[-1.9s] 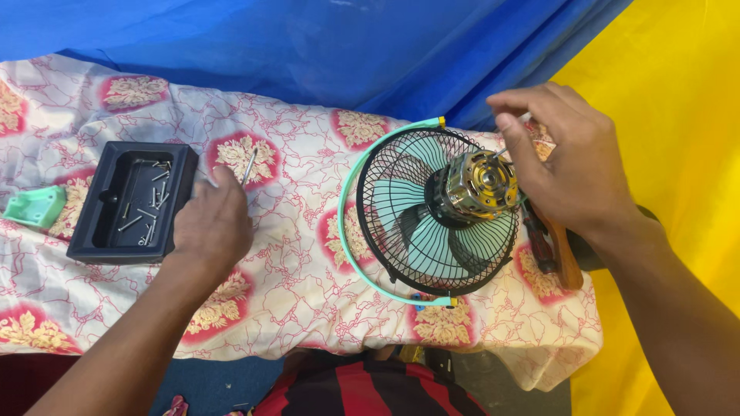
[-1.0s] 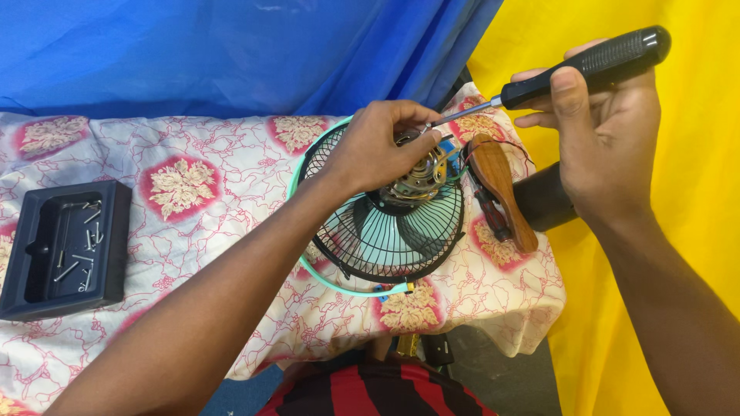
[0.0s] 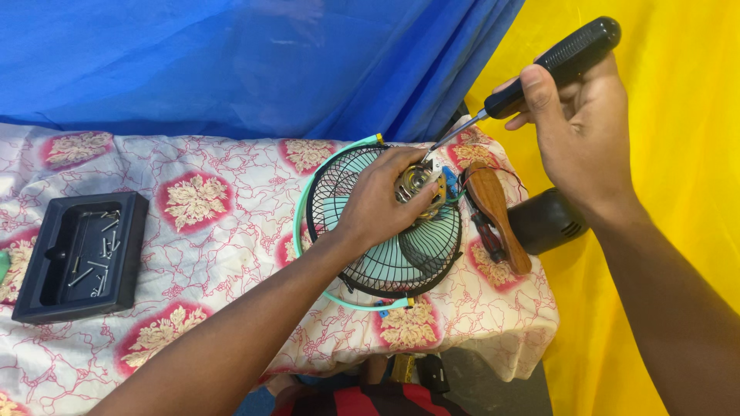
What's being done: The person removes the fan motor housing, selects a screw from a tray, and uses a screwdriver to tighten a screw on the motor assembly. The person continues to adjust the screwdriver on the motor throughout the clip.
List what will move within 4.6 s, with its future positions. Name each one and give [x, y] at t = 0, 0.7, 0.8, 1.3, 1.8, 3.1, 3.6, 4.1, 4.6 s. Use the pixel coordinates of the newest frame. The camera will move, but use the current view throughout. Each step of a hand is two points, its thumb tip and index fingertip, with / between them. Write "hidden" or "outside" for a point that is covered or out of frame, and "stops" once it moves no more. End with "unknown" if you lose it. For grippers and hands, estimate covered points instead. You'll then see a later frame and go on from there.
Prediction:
black-handled screwdriver: [526, 88] [477, 66] [479, 69] [477, 69] [478, 69] [478, 76] [477, 76] [470, 74] [470, 75]
right hand: [530, 70]/[540, 61] [517, 20]/[494, 17] [504, 19]/[506, 8] [519, 16]/[515, 8] [526, 6]/[519, 10] outside/[504, 35] [511, 12]/[503, 39] [518, 0]/[503, 27] [509, 5]/[513, 2]

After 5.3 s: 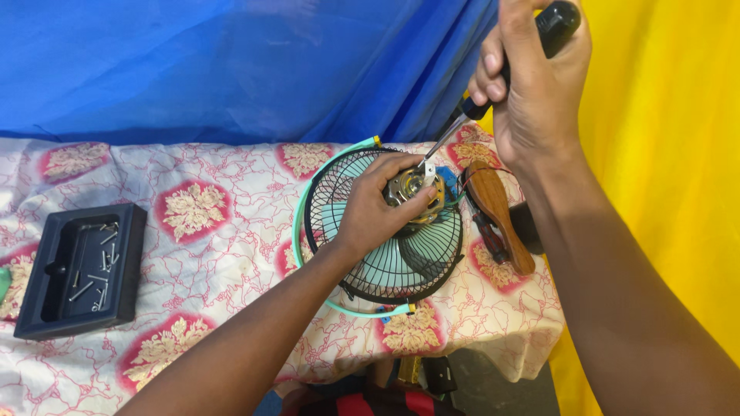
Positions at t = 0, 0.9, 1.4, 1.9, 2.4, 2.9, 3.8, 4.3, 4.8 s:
black-handled screwdriver: [495, 90] [482, 84] [475, 84] [495, 85] [481, 89] [467, 77] [492, 98] [485, 93] [476, 83]
right hand: outside/[515, 17] [537, 8]/[492, 28] [526, 7]/[463, 20] [563, 7]/[488, 26] [495, 34]/[500, 34] [509, 7]/[464, 22] [510, 22]/[516, 41] [495, 26]/[517, 30] [494, 1]/[500, 20]

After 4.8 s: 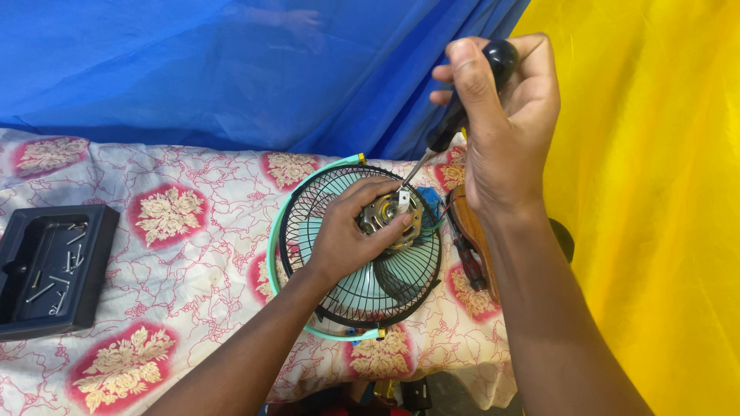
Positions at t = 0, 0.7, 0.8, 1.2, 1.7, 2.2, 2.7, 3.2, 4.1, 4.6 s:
black-handled screwdriver: [452, 120] [469, 131] [464, 122] [467, 126] [470, 127] [466, 121] [468, 128] [458, 130] [453, 125] [447, 131]
left hand: [406, 221]/[399, 185] [407, 220]/[399, 183] [406, 221]/[399, 186] [408, 220]/[401, 186] [407, 220]/[401, 186] [409, 221]/[403, 185] [406, 221]/[400, 186] [406, 219]/[400, 185] [406, 220]/[400, 183] [465, 325]/[499, 286]
right hand: [472, 42]/[481, 58] [485, 47]/[494, 58] [554, 33]/[479, 46] [479, 35]/[492, 60] [503, 28]/[494, 54] [479, 38]/[485, 56] [509, 36]/[491, 66] [465, 50]/[482, 75] [515, 56]/[452, 63] [500, 52]/[453, 78]

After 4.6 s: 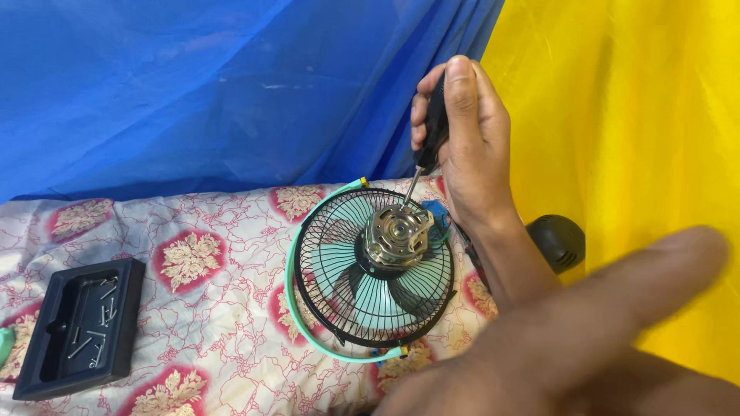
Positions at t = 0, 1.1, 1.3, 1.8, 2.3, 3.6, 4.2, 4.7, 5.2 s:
black-handled screwdriver: [430, 141] [431, 125] [429, 140] [436, 135] [422, 135] [433, 134] [431, 128] [427, 128] [414, 128]
left hand: [465, 308]/[496, 273] [506, 387]/[522, 315] [502, 358]/[515, 288] [406, 242]/[382, 192] [396, 203]/[399, 195] [431, 217]/[399, 193] [420, 211]/[400, 203] stops
right hand: [464, 65]/[428, 93] [468, 53]/[426, 87] [460, 68]/[421, 95] [491, 64]/[428, 75] [418, 82]/[431, 84] [421, 64]/[450, 74] [441, 51]/[441, 61] [453, 45]/[424, 70] [438, 59]/[410, 73]

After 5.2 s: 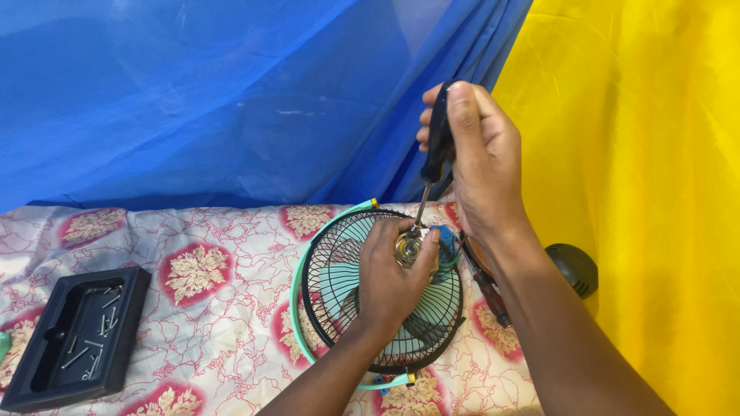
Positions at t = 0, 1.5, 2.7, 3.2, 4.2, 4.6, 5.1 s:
black-handled screwdriver: [436, 155] [452, 154] [448, 157] stops
right hand: [463, 93]/[435, 104] [507, 80]/[451, 88] [498, 86]/[440, 98] [462, 87]/[455, 98] [479, 80]/[447, 104] [514, 82]/[458, 106] [449, 87]/[459, 105]

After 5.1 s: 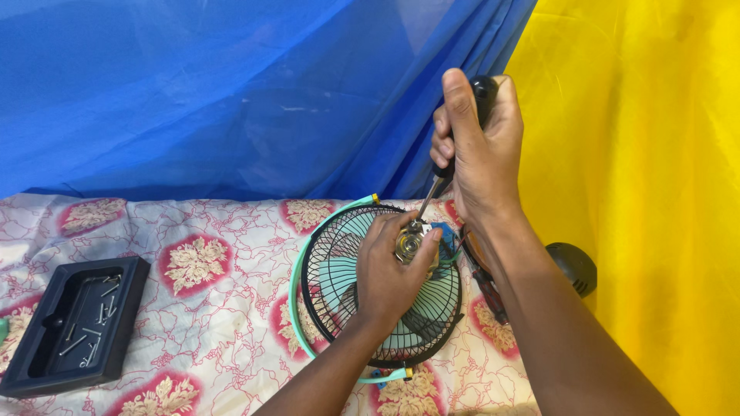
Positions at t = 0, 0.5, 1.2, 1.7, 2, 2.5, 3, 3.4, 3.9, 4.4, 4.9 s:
right hand: [456, 78]/[465, 97] [469, 91]/[483, 103] [460, 82]/[466, 107] [452, 89]/[474, 102] [510, 85]/[454, 92] [449, 86]/[455, 105] [451, 100]/[476, 111] [505, 94]/[459, 95] [498, 91]/[474, 102] [466, 93]/[475, 112] [461, 98]/[462, 103]

